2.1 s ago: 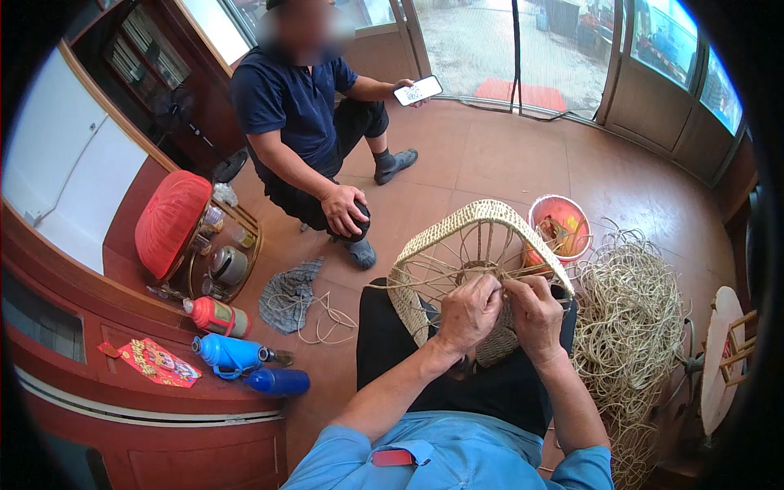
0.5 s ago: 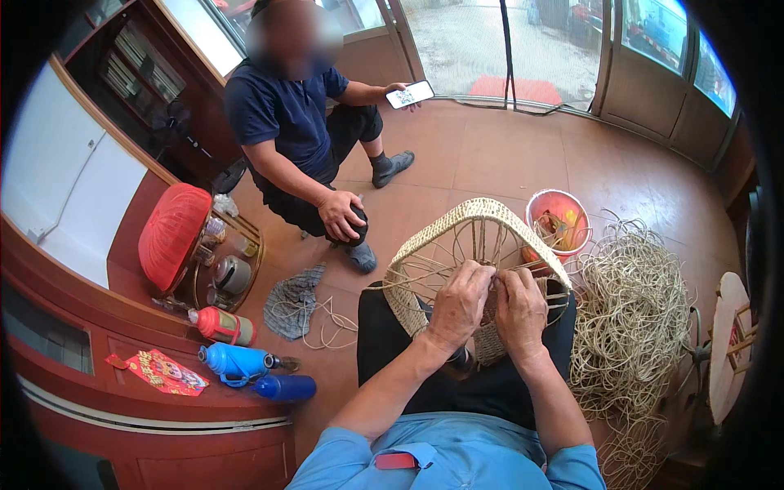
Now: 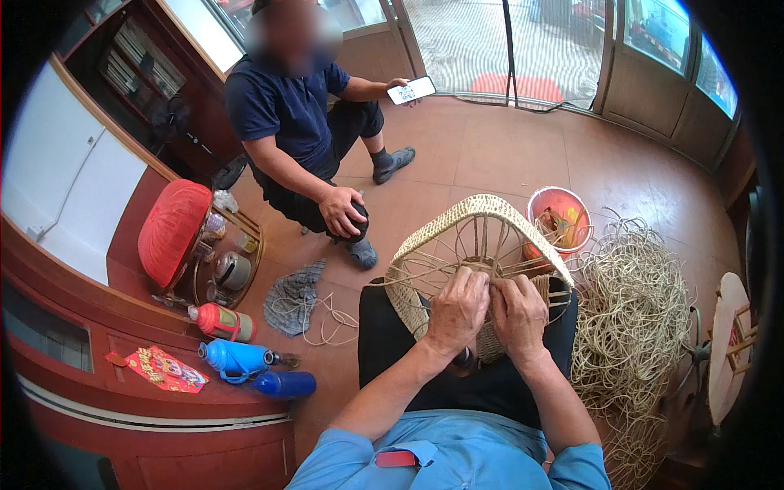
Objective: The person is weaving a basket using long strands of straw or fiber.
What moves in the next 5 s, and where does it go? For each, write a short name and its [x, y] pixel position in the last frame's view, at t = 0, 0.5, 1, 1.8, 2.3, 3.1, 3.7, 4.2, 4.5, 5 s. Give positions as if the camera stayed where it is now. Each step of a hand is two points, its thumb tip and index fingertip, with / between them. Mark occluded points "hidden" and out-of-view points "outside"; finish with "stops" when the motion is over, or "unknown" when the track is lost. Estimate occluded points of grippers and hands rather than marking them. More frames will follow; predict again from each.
long straw weaving strand: [416, 277] [424, 266] [452, 284] [443, 297] [446, 304] [435, 276] [416, 264] [418, 267] [450, 263] [353, 313]
left hand: [485, 289]/[484, 279] [471, 291]/[473, 280] [444, 280]/[445, 260] [428, 295]/[424, 292] [435, 315]/[429, 313] [453, 301]/[454, 280] [465, 262]/[455, 261] [457, 263]/[458, 249] [453, 291]/[439, 261] [271, 319]/[278, 318]
right hand: [496, 289]/[497, 284] [498, 300]/[500, 286] [501, 296]/[502, 282] [490, 296]/[492, 284] [470, 302]/[474, 292] [469, 288]/[472, 280] [470, 297]/[471, 280] [469, 297]/[472, 282] [466, 295]/[471, 282] [459, 295]/[464, 290]

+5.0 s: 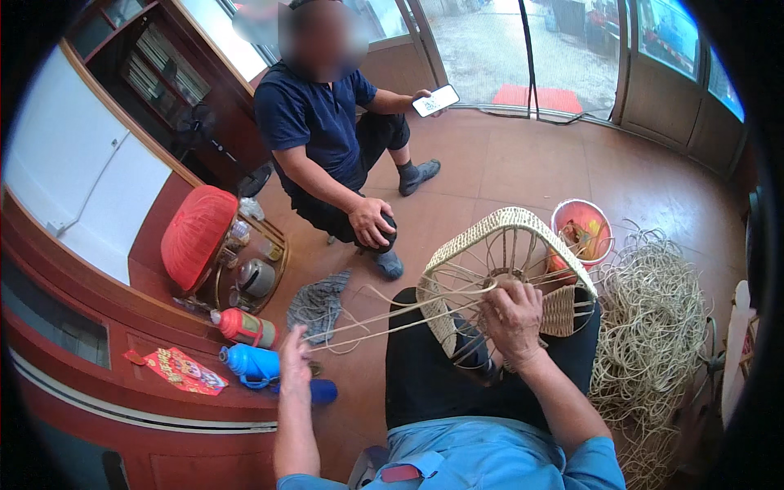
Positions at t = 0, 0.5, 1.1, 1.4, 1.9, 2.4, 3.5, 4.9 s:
long straw weaving strand: [380, 321] [396, 382] [464, 368] [455, 366] [366, 373] [457, 353] [456, 352] [504, 270]
left hand: [296, 325]/[303, 325] [276, 372]/[268, 373] [446, 280]/[445, 285] [432, 311]/[427, 300] [267, 351]/[263, 345] [459, 299]/[444, 301] [389, 345]/[392, 338] [496, 288]/[496, 281]
right hand: [485, 303]/[490, 298] [490, 294]/[492, 289] [503, 298]/[505, 292] [496, 295]/[499, 290] [496, 298]/[500, 291] [499, 297]/[503, 291] [511, 275]/[519, 271] [523, 284]/[522, 269]

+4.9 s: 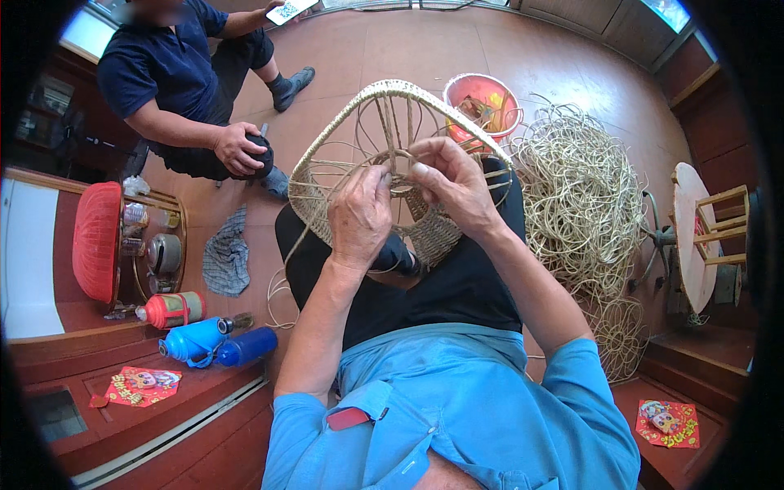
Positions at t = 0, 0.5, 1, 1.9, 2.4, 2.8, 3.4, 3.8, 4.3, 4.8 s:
long straw weaving strand: [390, 154] [466, 120] [444, 102] [539, 177] [481, 209] [353, 177] [540, 210] [478, 179] [447, 155] [521, 161]
left hand: [386, 178]/[385, 170] [420, 172]/[418, 165] [418, 173]/[418, 168] [432, 182]/[428, 181] [426, 187]/[427, 177] [430, 182]/[432, 169] [436, 181]/[437, 172] [433, 184]/[434, 172] [431, 179]/[430, 169] [435, 166]/[431, 155]
right hand: [416, 165]/[411, 149] [526, 127]/[529, 116] [439, 165]/[447, 125] [633, 202]/[636, 192] [583, 188]/[586, 175] [447, 161]/[448, 158] [694, 301]/[689, 311] [521, 180]/[518, 162] [492, 155]/[489, 151] [660, 279]/[659, 289]

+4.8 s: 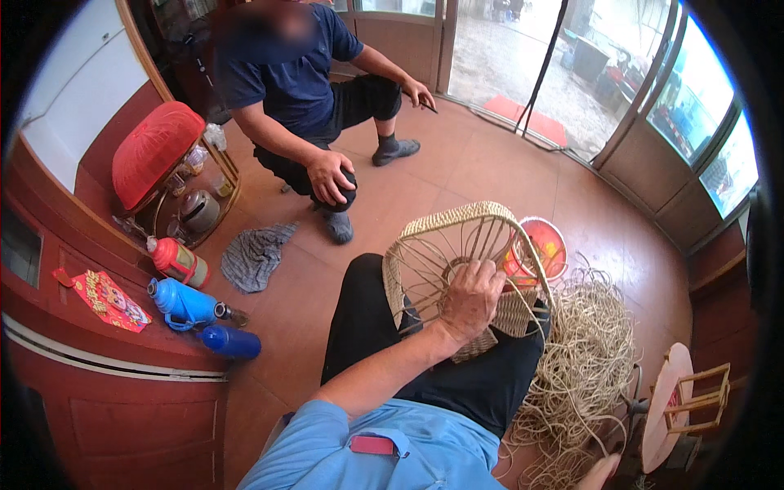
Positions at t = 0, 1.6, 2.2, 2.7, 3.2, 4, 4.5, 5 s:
partly woven basket frame: [466, 277] [471, 277] [462, 277] [471, 273] [482, 281] [472, 280] [474, 280] [479, 281]
long straw weaving strand: [545, 306] [531, 289] [473, 305] [470, 349] [539, 360] [486, 358] [505, 327] [510, 306]
left hand: [498, 285]/[499, 276] [501, 297]/[497, 288] [500, 291]/[500, 285] [483, 283]/[481, 278] [495, 286]/[492, 284] [486, 278]/[480, 275] [498, 281]/[490, 278] [489, 259]/[493, 255]
right hand: [616, 438]/[611, 447] [553, 308]/[554, 290] [599, 441]/[601, 438] [524, 312]/[530, 309] [618, 439]/[616, 441] [529, 339]/[537, 335] [609, 421]/[606, 416] [498, 370]/[503, 350]

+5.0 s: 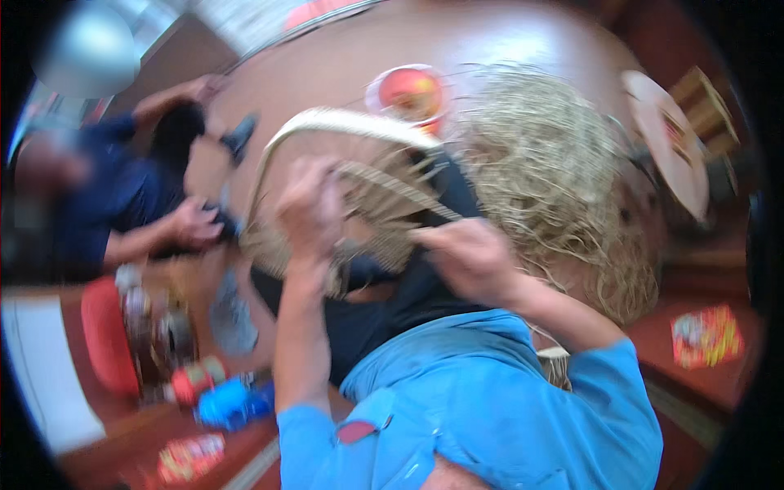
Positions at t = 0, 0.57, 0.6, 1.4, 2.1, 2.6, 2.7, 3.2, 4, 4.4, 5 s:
long straw weaving strand: [392, 190] [409, 196] [408, 194] [436, 202] [293, 134] [291, 204] [282, 226] [241, 291] [304, 266] [251, 292] [284, 214]
left hand: [333, 170]/[333, 163] [335, 176]/[332, 169] [336, 175]/[332, 167] [297, 222]/[282, 194] [269, 171]/[266, 176] [289, 217]/[281, 216] [262, 239]/[261, 233] [162, 371]/[169, 373] [253, 230]/[247, 229] [179, 389]/[179, 401] [276, 234]/[270, 241]
right hand: [441, 254]/[420, 237] [358, 222]/[347, 187] [358, 221]/[347, 188] [357, 217]/[336, 198] [340, 224]/[321, 196] [337, 227]/[317, 203] [331, 227]/[310, 208] [318, 223]/[316, 218] [326, 212]/[323, 204] [323, 211]/[322, 204] [325, 205]/[324, 198]

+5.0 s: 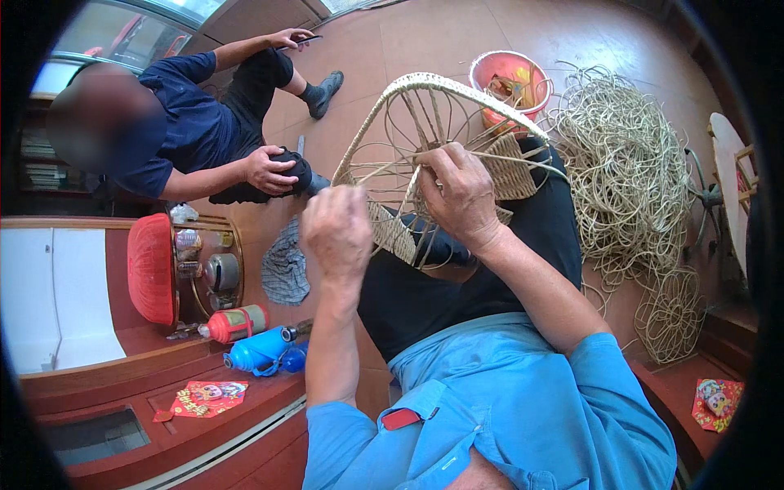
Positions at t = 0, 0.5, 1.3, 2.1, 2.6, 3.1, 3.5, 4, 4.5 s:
long straw weaving strand: [380, 171] [319, 266] [390, 196] [392, 151] [378, 140] [349, 246] [371, 247] [406, 196] [367, 306]
left hand: [366, 190]/[357, 197] [220, 374]/[228, 381] [364, 232]/[362, 233] [397, 188]/[385, 163] [393, 163]/[377, 147] [281, 297]/[290, 292] [300, 296]/[296, 294] [383, 198]/[376, 202] [277, 357]/[269, 362]

